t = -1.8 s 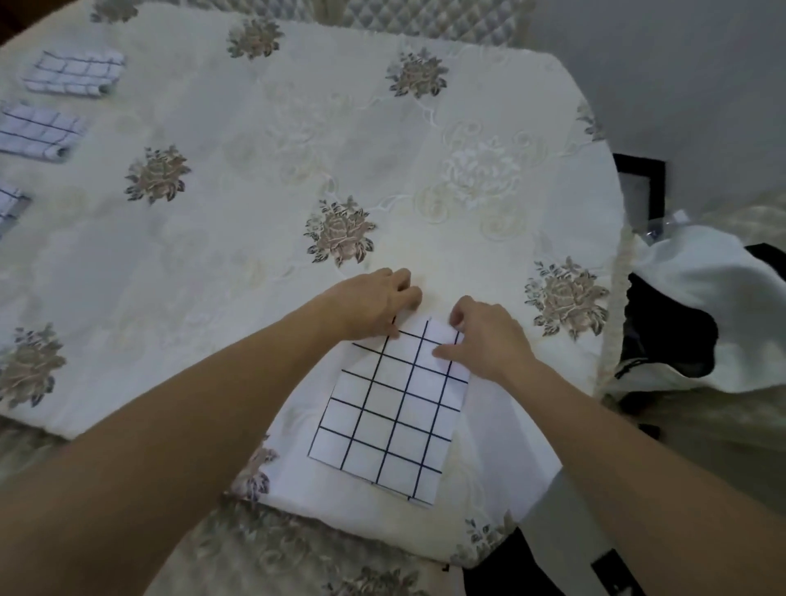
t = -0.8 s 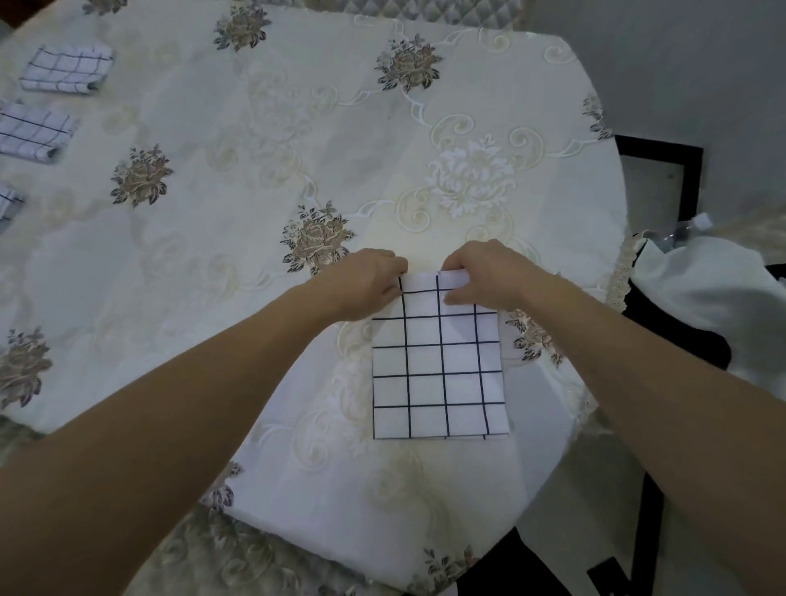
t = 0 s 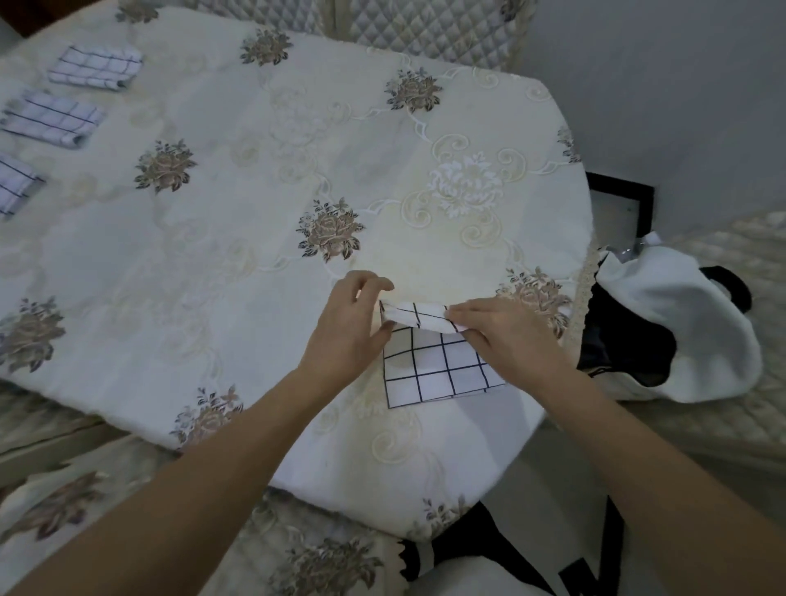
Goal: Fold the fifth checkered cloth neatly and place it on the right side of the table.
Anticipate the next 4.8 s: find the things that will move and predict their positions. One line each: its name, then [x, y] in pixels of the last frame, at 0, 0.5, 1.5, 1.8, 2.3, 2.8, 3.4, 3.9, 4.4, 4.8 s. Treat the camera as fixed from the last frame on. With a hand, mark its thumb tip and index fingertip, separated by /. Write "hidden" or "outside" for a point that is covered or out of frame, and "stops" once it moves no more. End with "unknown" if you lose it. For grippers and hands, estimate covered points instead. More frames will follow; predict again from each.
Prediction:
left hand: [389, 325]/[387, 294] [379, 330]/[372, 318] [396, 377]/[385, 330] [386, 369]/[382, 322] [417, 369]/[411, 324] [408, 372]/[408, 321] [419, 366]/[412, 315] [397, 359]/[386, 315] [389, 359]/[379, 314] [386, 360]/[379, 315]
right hand: [468, 331]/[450, 319] [463, 327]/[445, 317] [442, 390]/[429, 361] [437, 391]/[425, 361] [432, 403]/[429, 364] [364, 340]/[394, 302] [437, 365]/[466, 327] [437, 367]/[476, 328] [417, 347]/[460, 312] [386, 353]/[418, 314]

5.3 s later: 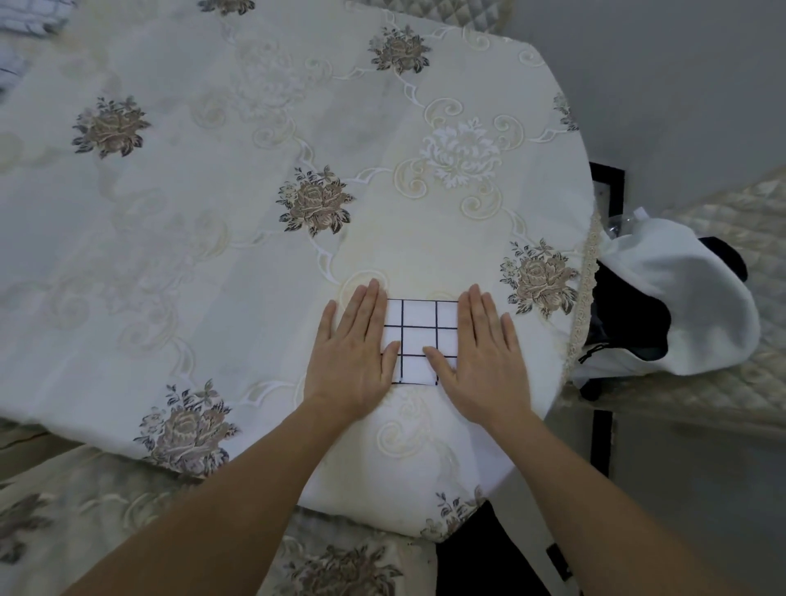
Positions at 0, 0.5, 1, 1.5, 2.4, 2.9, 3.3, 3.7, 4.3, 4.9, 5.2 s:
white checkered cloth: [432, 342] [431, 343] [431, 346] [434, 342] [355, 418] [353, 517] outside outside outside outside outside
left hand: [391, 341]/[376, 293] [388, 335]/[355, 300] [417, 402]/[420, 397] [397, 404]/[410, 402] [259, 462]/[312, 474] [221, 593]/[288, 542] outside outside unknown
right hand: [432, 346]/[470, 297] [430, 312]/[438, 290] [420, 317]/[425, 301] [420, 311]/[428, 312] [352, 341]/[359, 378] [336, 432]/[375, 453] outside outside outside outside outside

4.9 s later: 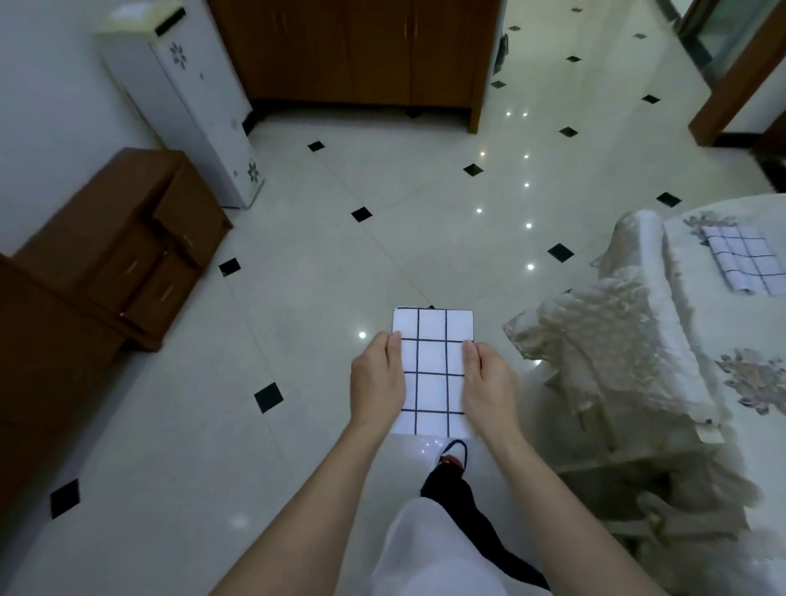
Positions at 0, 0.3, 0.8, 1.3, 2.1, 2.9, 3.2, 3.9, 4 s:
white checkered cloth: [432, 372] [466, 251] [498, 167] [524, 92] [672, 59] outside outside outside outside
left hand: [392, 335]/[390, 367] [431, 223]/[429, 250] [473, 145]/[469, 162] [510, 73]/[503, 88] [667, 39]/[652, 53] outside outside outside outside
right hand: [471, 345]/[469, 377] [498, 226]/[498, 250] [526, 152]/[526, 170] [553, 83]/[546, 96] [704, 58]/[692, 64] outside outside outside outside

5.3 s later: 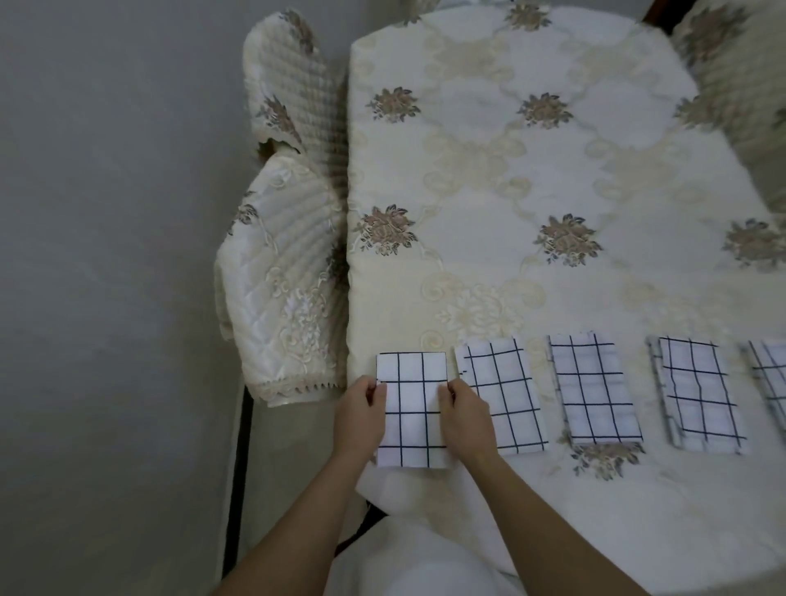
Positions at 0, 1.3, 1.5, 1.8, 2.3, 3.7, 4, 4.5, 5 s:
white checkered cloth: [411, 409] [415, 395] stops
left hand: [379, 386]/[381, 403] [390, 473]/[399, 433] [395, 455]/[398, 428] [386, 461]/[401, 431] [393, 455]/[399, 430] [500, 473]/[501, 434] [495, 465]/[496, 432] [497, 458]/[493, 434] [581, 438]/[568, 401]
right hand: [444, 386]/[443, 407] [452, 457]/[443, 429] [449, 471]/[437, 430] [460, 468]/[444, 430] [460, 471]/[443, 431] [557, 457]/[546, 422] [555, 456]/[545, 422] [552, 457]/[545, 422] [628, 422]/[625, 386]

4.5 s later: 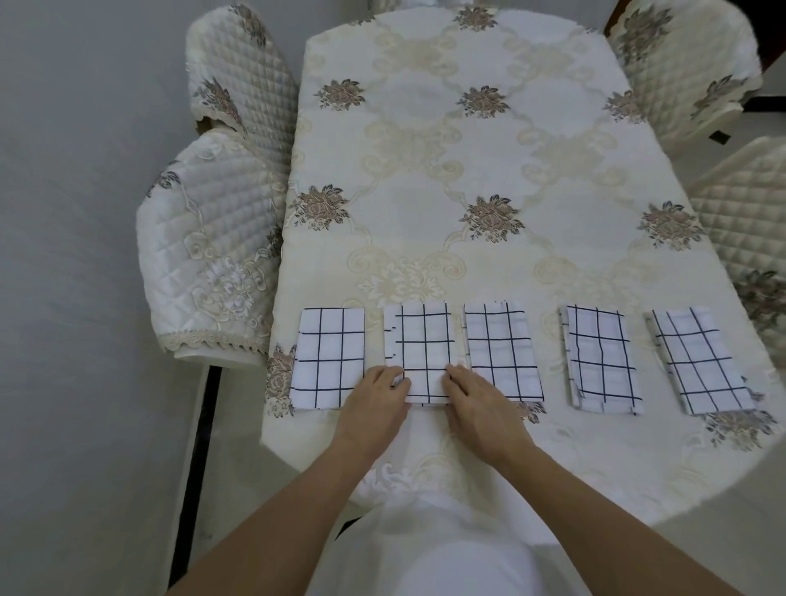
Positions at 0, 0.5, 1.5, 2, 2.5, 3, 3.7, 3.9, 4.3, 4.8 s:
left hand: [403, 416]/[400, 393] [477, 393]/[466, 359] [498, 421]/[502, 393] [496, 420]/[495, 404] [564, 396]/[558, 357] [586, 435]/[584, 388] [599, 420]/[592, 391] [596, 417]/[587, 388] [626, 395]/[601, 366] [705, 408]/[689, 367]
right hand: [458, 416]/[451, 383] [523, 379]/[520, 346] [559, 415]/[546, 377] [558, 412]/[541, 379] [608, 390]/[600, 348] [650, 433]/[632, 383] [661, 415]/[642, 377] [657, 417]/[637, 378] [661, 402]/[643, 362] [742, 419]/[727, 364]

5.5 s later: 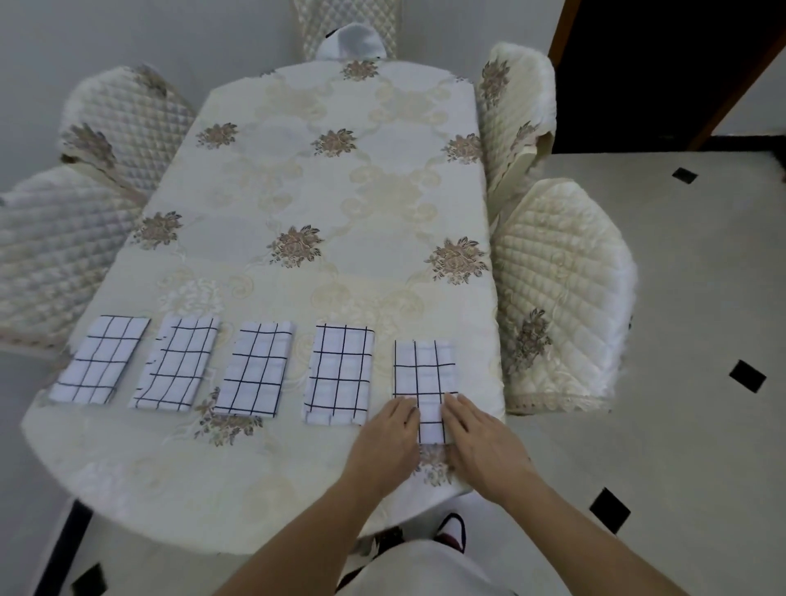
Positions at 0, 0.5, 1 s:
left hand: [412, 459]/[412, 422] [414, 424]/[415, 403] [412, 432]/[413, 402]
right hand: [456, 467]/[450, 419] [459, 451]/[452, 405] [459, 449]/[450, 406]

